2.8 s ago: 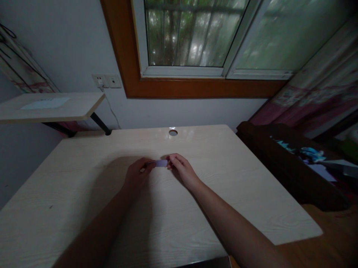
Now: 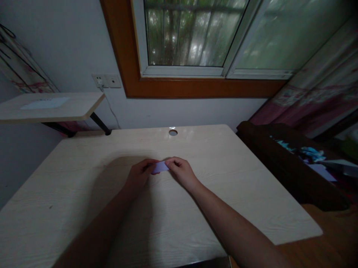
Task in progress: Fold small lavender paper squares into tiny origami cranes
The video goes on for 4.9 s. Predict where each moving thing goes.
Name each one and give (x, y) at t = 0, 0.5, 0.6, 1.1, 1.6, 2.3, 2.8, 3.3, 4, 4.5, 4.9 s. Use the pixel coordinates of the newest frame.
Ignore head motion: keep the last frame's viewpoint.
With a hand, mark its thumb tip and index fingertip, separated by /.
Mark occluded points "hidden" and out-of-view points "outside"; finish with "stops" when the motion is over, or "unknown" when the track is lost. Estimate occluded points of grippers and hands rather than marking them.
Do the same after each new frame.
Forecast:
left hand: (155, 165)/(158, 163) (152, 165)/(156, 162) (152, 164)/(156, 162) (151, 163)/(154, 157) (158, 167)/(159, 167) (158, 169)/(158, 171) (154, 165)/(154, 167) (157, 168)/(157, 171) (153, 164)/(154, 163) (158, 170)/(158, 171) (155, 167)/(155, 169)
right hand: (167, 162)/(165, 165) (168, 161)/(167, 165) (168, 160)/(167, 164) (160, 171)/(158, 166) (163, 166)/(162, 166) (162, 168)/(160, 169) (172, 159)/(170, 159) (162, 168)/(160, 171) (167, 164)/(165, 166) (162, 169)/(161, 171) (171, 161)/(169, 163)

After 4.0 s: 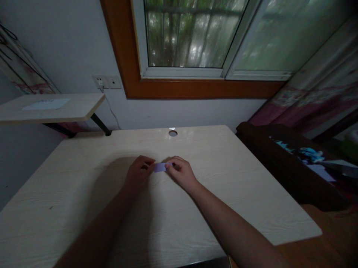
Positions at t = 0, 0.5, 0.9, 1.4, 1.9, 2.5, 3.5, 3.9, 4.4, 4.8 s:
small lavender paper square: (160, 167) (160, 171) (160, 168) (160, 169) (163, 163) (160, 169) (162, 162) (163, 161) (161, 164) (159, 161)
left hand: (153, 165)/(154, 164) (158, 170)/(158, 172) (155, 168)/(155, 170) (156, 168)/(156, 170) (149, 162)/(149, 165) (156, 167)/(155, 169) (154, 164)/(154, 166) (151, 161)/(151, 162) (155, 166)/(154, 169) (152, 164)/(151, 168)
right hand: (167, 165)/(166, 167) (162, 170)/(161, 171) (171, 162)/(170, 163) (165, 164)/(164, 167) (172, 159)/(170, 162) (167, 163)/(166, 166) (170, 159)/(169, 162) (171, 158)/(170, 161) (168, 161)/(166, 159) (167, 162)/(167, 158)

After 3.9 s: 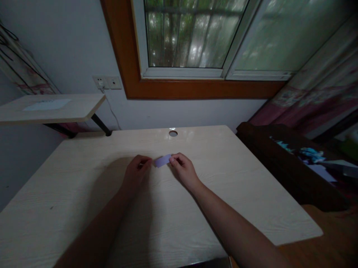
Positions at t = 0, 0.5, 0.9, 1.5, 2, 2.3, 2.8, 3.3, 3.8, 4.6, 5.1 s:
small lavender paper square: (163, 161) (161, 164) (160, 161) (161, 162) (162, 167) (162, 167) (163, 168) (162, 169) (162, 165) stops
left hand: (151, 161)/(151, 162) (155, 166)/(154, 169) (153, 164)/(151, 168) (156, 166)/(154, 169) (157, 166)/(160, 162) (159, 169)/(160, 160) (161, 175)/(162, 165) (162, 176)/(161, 166) (161, 173)/(159, 164) (154, 164)/(152, 156) (152, 162)/(149, 153)
right hand: (171, 158)/(170, 161) (168, 161)/(166, 159) (167, 163)/(167, 159) (165, 165)/(167, 162) (166, 166)/(168, 160) (166, 166)/(168, 156) (167, 165)/(168, 159) (167, 164)/(169, 158) (166, 166)/(168, 156) (168, 163)/(171, 155) (169, 162)/(171, 156)

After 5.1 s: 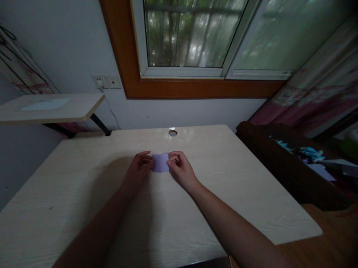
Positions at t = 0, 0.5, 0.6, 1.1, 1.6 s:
left hand: (152, 162)/(149, 153) (160, 172)/(157, 163) (160, 172)/(156, 162) (156, 167)/(150, 154) (155, 165)/(153, 158)

